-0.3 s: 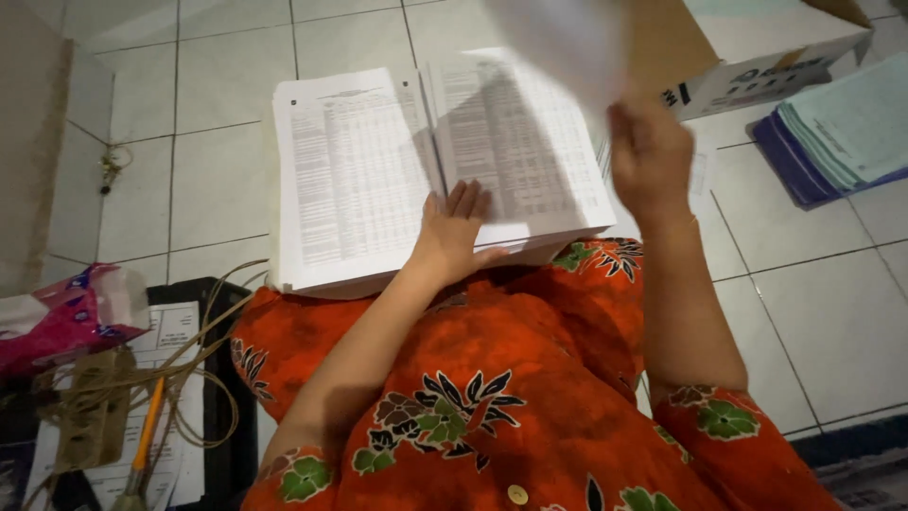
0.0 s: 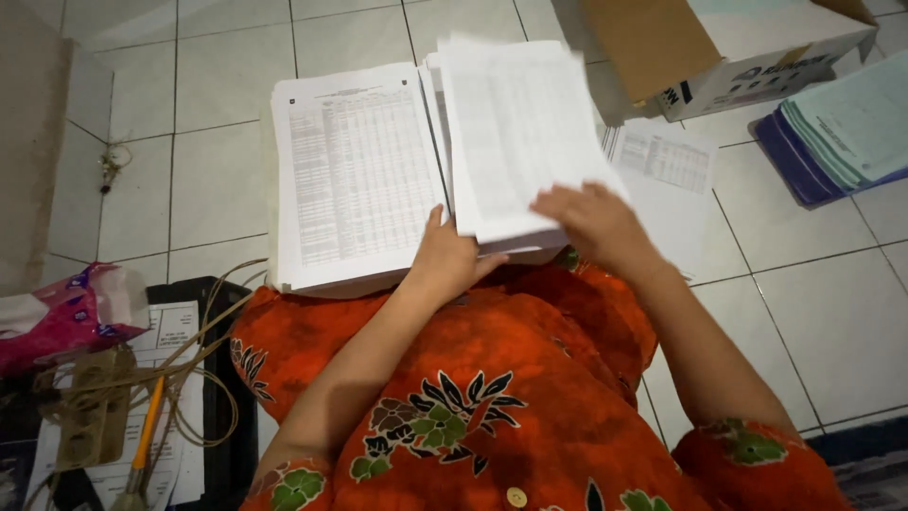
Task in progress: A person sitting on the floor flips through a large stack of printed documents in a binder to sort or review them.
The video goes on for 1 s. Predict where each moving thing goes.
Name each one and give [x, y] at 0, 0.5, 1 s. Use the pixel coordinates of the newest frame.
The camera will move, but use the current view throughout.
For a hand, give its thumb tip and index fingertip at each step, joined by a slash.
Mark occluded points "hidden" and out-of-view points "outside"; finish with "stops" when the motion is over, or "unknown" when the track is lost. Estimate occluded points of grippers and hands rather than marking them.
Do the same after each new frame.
printed paper sheets: [525, 139] [491, 149] [378, 183]
left hand: [511, 255]/[483, 237] [430, 257]/[387, 202] [376, 313]/[358, 273]
right hand: [558, 210]/[529, 201] [573, 189]/[557, 168] [437, 263]/[417, 262]

